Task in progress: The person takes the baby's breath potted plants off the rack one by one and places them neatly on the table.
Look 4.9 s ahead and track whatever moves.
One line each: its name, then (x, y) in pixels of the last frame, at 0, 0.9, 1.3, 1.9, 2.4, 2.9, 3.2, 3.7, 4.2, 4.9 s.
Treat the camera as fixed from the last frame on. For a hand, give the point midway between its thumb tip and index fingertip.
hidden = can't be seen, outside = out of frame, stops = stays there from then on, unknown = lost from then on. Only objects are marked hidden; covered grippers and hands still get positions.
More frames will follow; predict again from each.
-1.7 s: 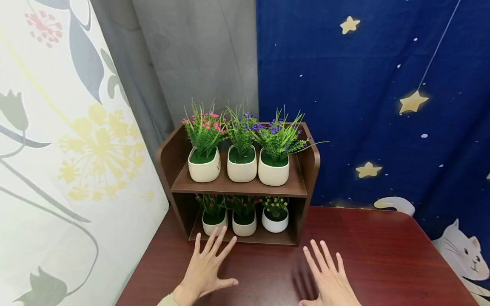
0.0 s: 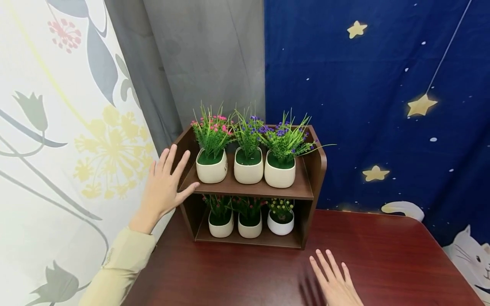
left hand: (188, 169) (172, 148) (170, 152) (170, 157) stops
right hand: (303, 282) (304, 283) (303, 283) (291, 267) (270, 247) (241, 222) (229, 208) (211, 183) (205, 174) (206, 165)

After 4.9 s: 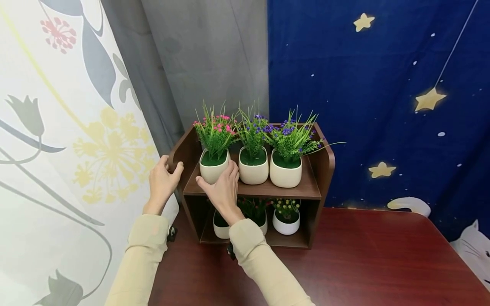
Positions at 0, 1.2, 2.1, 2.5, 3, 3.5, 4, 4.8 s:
pink baby's breath in cream pot: (214, 155) (214, 155) (220, 181) (229, 188) (261, 205) (310, 234) (360, 236) (431, 228)
right hand: (210, 167) (211, 165) (222, 195) (229, 204) (263, 225) (313, 254) (364, 261) (432, 246)

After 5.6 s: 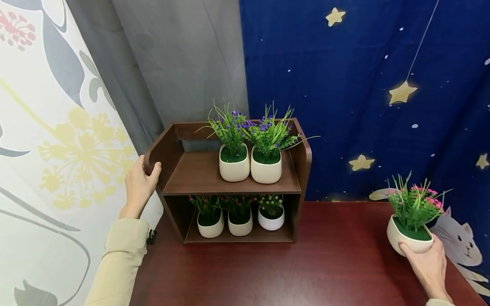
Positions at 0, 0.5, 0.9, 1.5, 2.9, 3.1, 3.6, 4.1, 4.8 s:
right hand: (414, 240) (411, 245) (414, 245) (415, 246) (413, 238) (413, 242) (416, 256) (393, 258) (314, 240)

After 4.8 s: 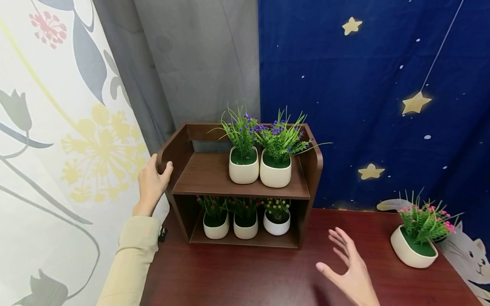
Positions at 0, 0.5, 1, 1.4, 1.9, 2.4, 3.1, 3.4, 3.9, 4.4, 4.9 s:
purple baby's breath in cream pot: (243, 154) (243, 154) (243, 154) (243, 154) (243, 154) (241, 154) (238, 157) (238, 158) (238, 157) (237, 161) (241, 171)
right hand: (323, 247) (279, 222) (259, 202) (248, 188) (242, 176) (238, 167) (236, 172) (237, 169) (236, 168) (236, 173) (243, 187)

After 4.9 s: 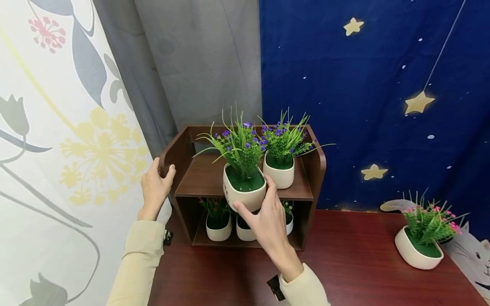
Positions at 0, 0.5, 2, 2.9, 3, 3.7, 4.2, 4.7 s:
purple baby's breath in cream pot: (244, 173) (270, 186) (386, 238) (388, 237) (387, 237) stops
right hand: (246, 188) (273, 208) (389, 260) (390, 256) (390, 256) (389, 254) stops

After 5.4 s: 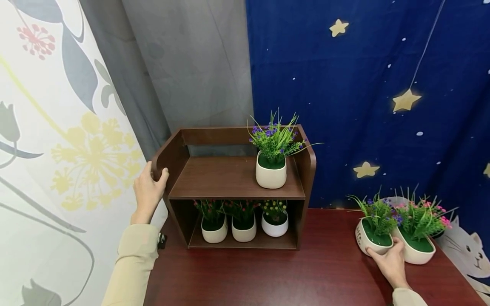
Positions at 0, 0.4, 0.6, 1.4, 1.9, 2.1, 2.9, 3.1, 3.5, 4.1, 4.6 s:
right hand: (379, 246) (378, 245) (378, 245) (392, 240) (390, 227) (382, 219) (331, 204) (315, 204) (288, 201) (275, 180) (272, 171)

